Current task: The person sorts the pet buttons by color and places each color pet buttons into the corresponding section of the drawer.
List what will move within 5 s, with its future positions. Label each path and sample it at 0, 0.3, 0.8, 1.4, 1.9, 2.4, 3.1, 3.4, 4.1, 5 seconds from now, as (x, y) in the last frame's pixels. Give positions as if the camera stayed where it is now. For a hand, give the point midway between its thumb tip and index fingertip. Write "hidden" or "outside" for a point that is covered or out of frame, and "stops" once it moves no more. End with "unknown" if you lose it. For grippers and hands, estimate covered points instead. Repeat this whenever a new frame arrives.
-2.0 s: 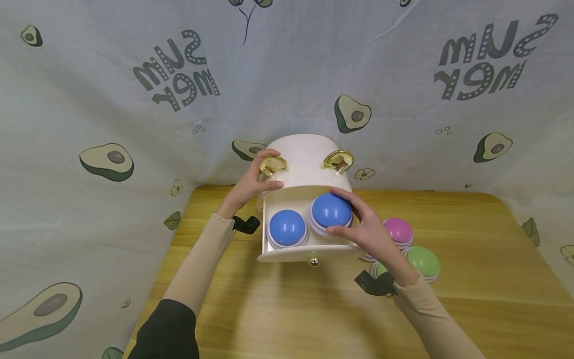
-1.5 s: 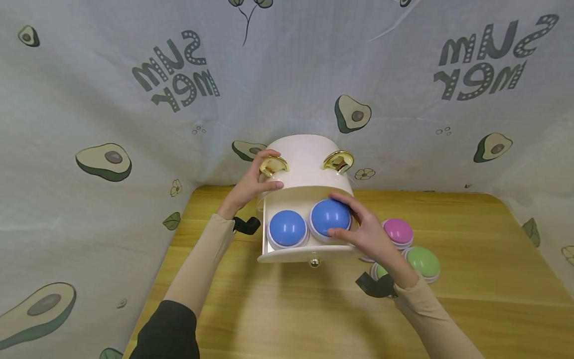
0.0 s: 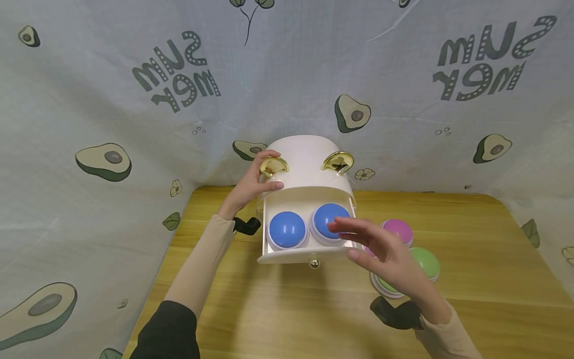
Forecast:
white arched drawer with gold knob: (309, 230) (309, 230) (309, 230) (309, 230) (310, 230) (309, 227) (308, 218) (307, 214) (307, 204) (307, 201)
right hand: (353, 240) (348, 258) (336, 281) (327, 280) (325, 276) (324, 266) (320, 245) (318, 238) (316, 218) (315, 209)

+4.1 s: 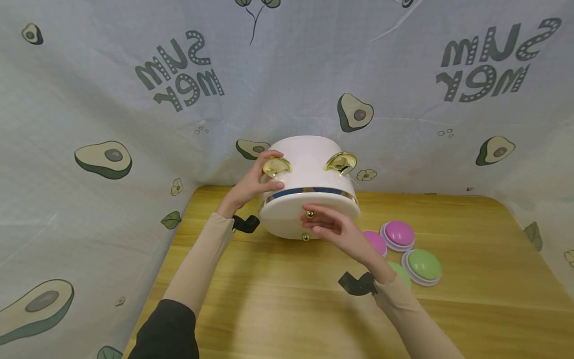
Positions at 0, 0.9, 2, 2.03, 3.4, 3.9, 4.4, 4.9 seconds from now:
right hand: (319, 219) (318, 209) (323, 216) (323, 215) (323, 232) (317, 231) stops

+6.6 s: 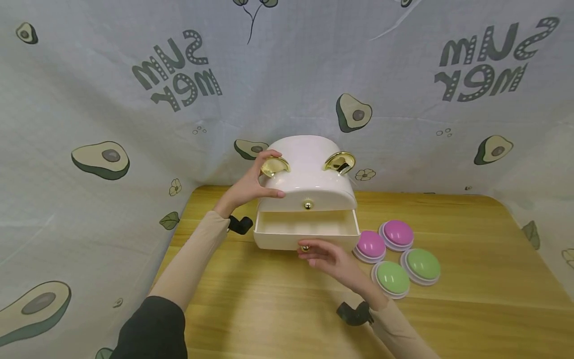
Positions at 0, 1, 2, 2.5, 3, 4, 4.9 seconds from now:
white rectangular drawer with gold knob: (307, 231) (309, 240) (311, 246) stops
right hand: (315, 254) (319, 275) (322, 288) (321, 290) (321, 291) (323, 291) (400, 266)

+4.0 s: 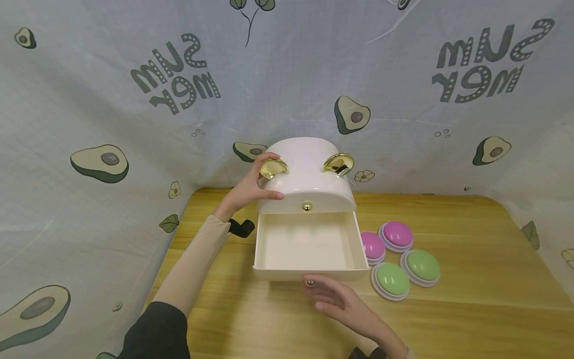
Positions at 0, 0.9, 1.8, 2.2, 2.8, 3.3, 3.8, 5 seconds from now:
right hand: (322, 293) (399, 267) (412, 265) (411, 269) (410, 275) (407, 276) (404, 277) (412, 269)

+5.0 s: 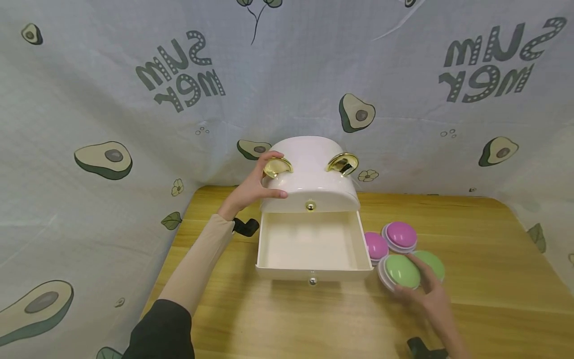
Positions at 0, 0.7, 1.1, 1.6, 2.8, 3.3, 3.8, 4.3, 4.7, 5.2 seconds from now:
green pet button: (400, 273) (407, 255) (400, 248) (375, 244) (314, 252) (298, 251) (288, 250) (286, 250) (284, 251) (287, 262)
right hand: (416, 270) (424, 254) (418, 247) (390, 243) (327, 248) (307, 247) (297, 247) (293, 248) stops

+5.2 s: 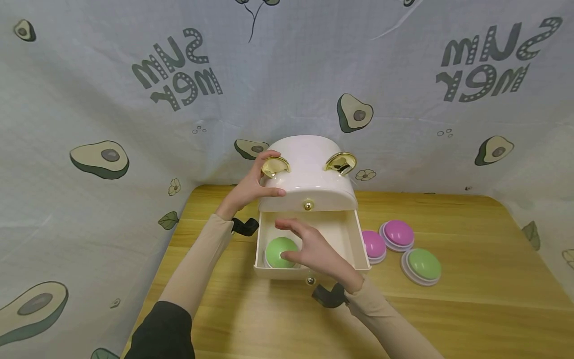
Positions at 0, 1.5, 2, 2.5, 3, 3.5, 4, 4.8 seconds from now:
right hand: (287, 240) (339, 227) (370, 228) (394, 231) (412, 234) (426, 241) (434, 244) (438, 250)

